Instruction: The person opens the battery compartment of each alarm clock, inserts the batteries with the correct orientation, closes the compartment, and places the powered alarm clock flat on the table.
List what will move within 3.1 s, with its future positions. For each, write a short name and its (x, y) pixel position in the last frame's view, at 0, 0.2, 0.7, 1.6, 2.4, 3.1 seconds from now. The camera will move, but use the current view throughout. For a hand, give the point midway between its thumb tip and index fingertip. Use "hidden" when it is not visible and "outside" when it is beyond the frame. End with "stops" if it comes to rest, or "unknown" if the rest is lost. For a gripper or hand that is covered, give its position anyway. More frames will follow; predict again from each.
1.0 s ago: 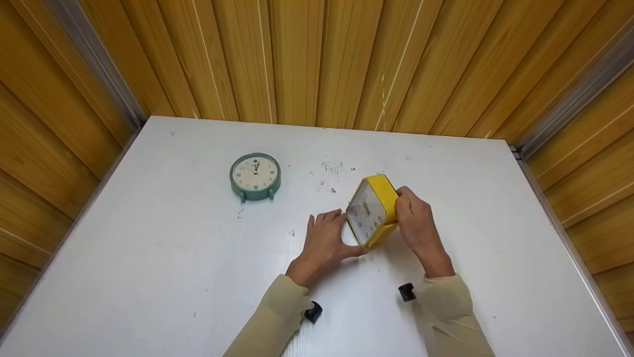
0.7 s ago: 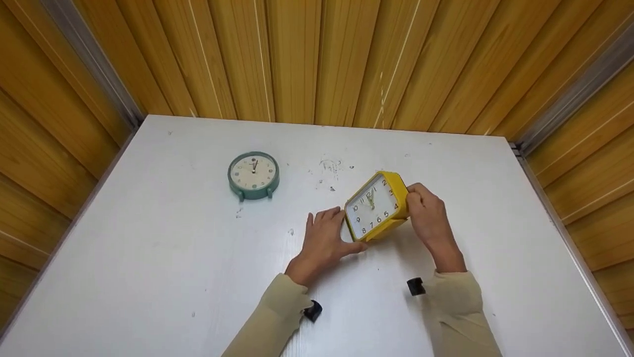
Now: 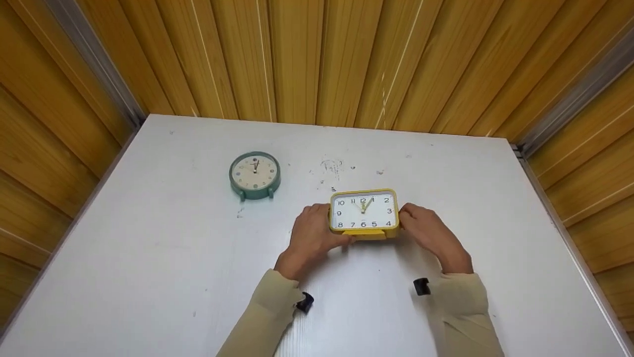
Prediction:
yellow rectangular alarm clock: (364, 213) (361, 215) (355, 219) (354, 219) (351, 200) (351, 181)
left hand: (350, 226) (345, 226) (341, 228) (339, 230) (338, 213) (339, 193)
right hand: (406, 217) (400, 221) (393, 225) (393, 224) (387, 204) (381, 189)

